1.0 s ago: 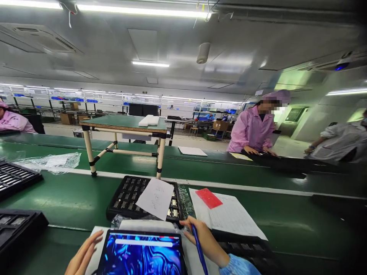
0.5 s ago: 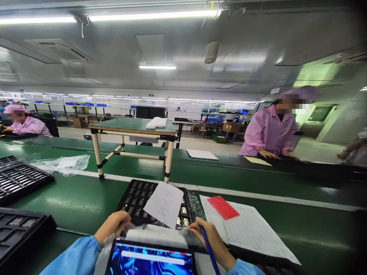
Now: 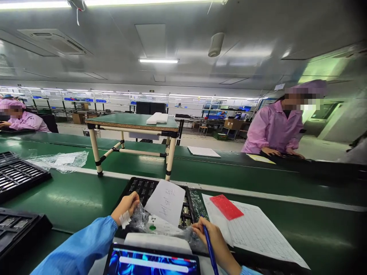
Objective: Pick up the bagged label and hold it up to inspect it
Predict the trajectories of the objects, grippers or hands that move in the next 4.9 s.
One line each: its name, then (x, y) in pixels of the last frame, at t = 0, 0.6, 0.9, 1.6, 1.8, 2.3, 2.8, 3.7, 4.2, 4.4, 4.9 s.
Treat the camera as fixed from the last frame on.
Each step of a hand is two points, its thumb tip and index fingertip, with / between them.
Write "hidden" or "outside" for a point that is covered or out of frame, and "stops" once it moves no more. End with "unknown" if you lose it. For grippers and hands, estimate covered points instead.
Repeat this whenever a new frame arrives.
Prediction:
clear plastic bag with white label: (159, 226) (163, 211) (163, 213) (159, 213) (161, 209) (158, 215) (164, 214) (160, 199) (164, 209) (162, 208) (162, 198)
blue pen: (210, 249) (188, 225) (198, 216) (184, 213) (185, 214) (183, 217) (194, 218) (173, 238) (188, 214) (187, 210) (198, 227)
left hand: (143, 200)/(138, 204) (154, 176)/(149, 180) (152, 179)/(147, 182) (145, 185)/(144, 181) (143, 194)/(142, 187) (146, 184)/(145, 185) unknown
right hand: (191, 226)/(202, 233) (172, 216)/(181, 212) (174, 207)/(185, 205) (165, 214)/(171, 209) (166, 207)/(174, 206) (165, 209)/(175, 207) (169, 209)/(181, 212) (160, 212)/(168, 215) (177, 197)/(179, 201) (173, 196)/(174, 202) (180, 203)/(192, 210)

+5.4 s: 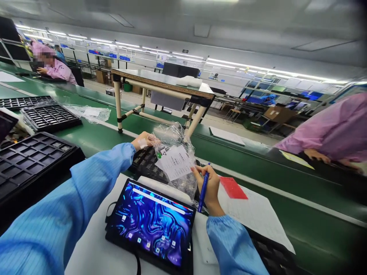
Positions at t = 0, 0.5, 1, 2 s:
blue pen: (203, 190) (209, 198) (209, 198) (214, 197)

